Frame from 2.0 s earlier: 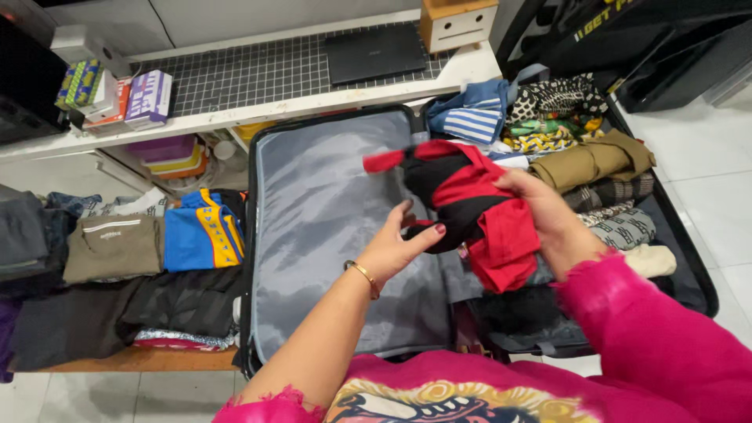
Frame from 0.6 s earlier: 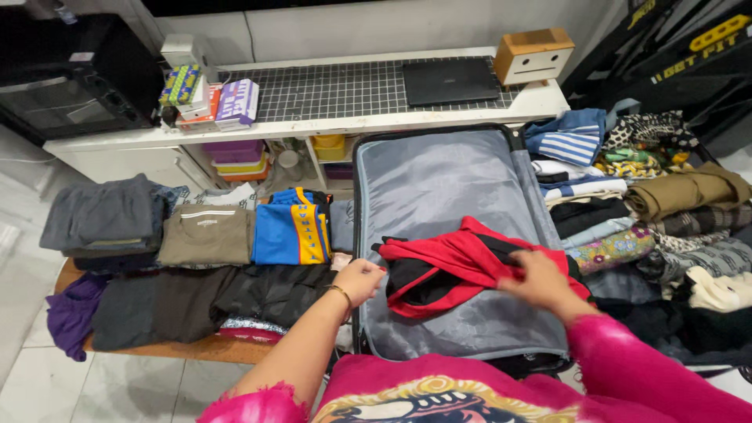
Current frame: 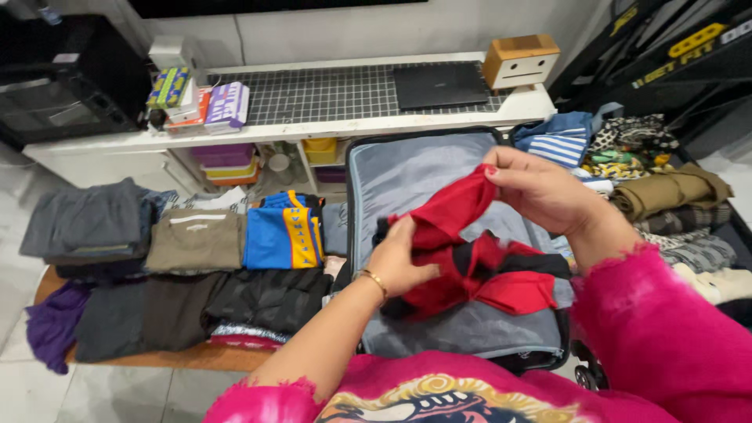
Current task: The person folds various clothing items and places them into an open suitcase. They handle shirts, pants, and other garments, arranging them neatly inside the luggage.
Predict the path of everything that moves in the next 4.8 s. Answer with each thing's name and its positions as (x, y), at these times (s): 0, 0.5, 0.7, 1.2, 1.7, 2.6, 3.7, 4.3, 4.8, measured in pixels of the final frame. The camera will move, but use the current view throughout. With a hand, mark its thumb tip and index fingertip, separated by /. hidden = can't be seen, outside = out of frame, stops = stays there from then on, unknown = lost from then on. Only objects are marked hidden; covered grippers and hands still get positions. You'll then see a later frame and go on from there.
red and black garment: (458, 256) (461, 260) (451, 270) (490, 252) (530, 232) (571, 211) (554, 236) (590, 196) (575, 205)
left hand: (436, 267)/(419, 219) (429, 204)/(434, 215) (441, 198)/(448, 211) (458, 264)/(460, 255) (509, 226)/(505, 206) (526, 182)/(514, 173) (589, 164)/(594, 157) (529, 204)/(549, 187) (581, 219)/(535, 192)
right hand: (497, 169)/(489, 176) (555, 174)/(562, 166) (467, 261)/(473, 222) (518, 180)/(507, 170) (611, 143)/(587, 134) (660, 104)/(653, 111) (597, 176)/(588, 135) (693, 70)/(710, 63) (611, 115)/(651, 100)

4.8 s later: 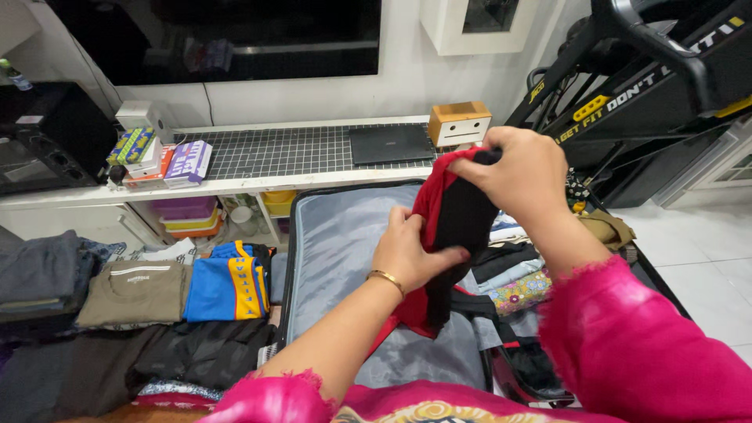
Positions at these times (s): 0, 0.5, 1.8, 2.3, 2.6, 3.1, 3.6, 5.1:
red and black garment: (447, 241) (430, 233) (487, 178) (527, 197) (456, 260) (390, 286) (411, 326) (307, 321)
left hand: (459, 254)/(422, 232) (418, 188)/(405, 199) (397, 195)/(402, 180) (451, 278)/(456, 230) (453, 329)/(460, 328) (415, 340)/(417, 344) (380, 338)/(381, 339) (298, 316)/(299, 309)
right hand: (454, 163)/(485, 151) (523, 163)/(538, 156) (611, 56)/(611, 65) (580, 91)/(581, 88) (450, 178)/(456, 164) (428, 357)/(419, 296) (451, 327)/(450, 321) (312, 353)/(300, 315)

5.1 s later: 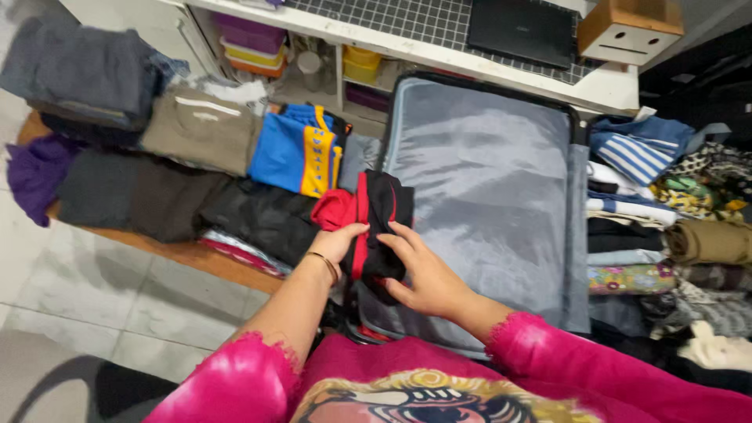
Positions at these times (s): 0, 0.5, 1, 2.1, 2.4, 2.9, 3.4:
red and black garment: (369, 226) (322, 192) (311, 201) stops
floral print garment: (631, 278) (631, 278) (631, 278) (636, 256) (697, 206) (558, 204) (500, 234)
left hand: (366, 224)/(364, 212) (305, 211)/(267, 198) (421, 233)/(419, 207) (564, 274)/(561, 259) (591, 245)/(580, 227) (559, 206)/(544, 191) (471, 228)/(455, 199)
right hand: (389, 284)/(383, 239) (393, 252)/(395, 231) (546, 258)/(549, 258) (629, 276)/(645, 257) (712, 214)/(703, 196) (600, 174)/(559, 165) (538, 239)/(522, 231)

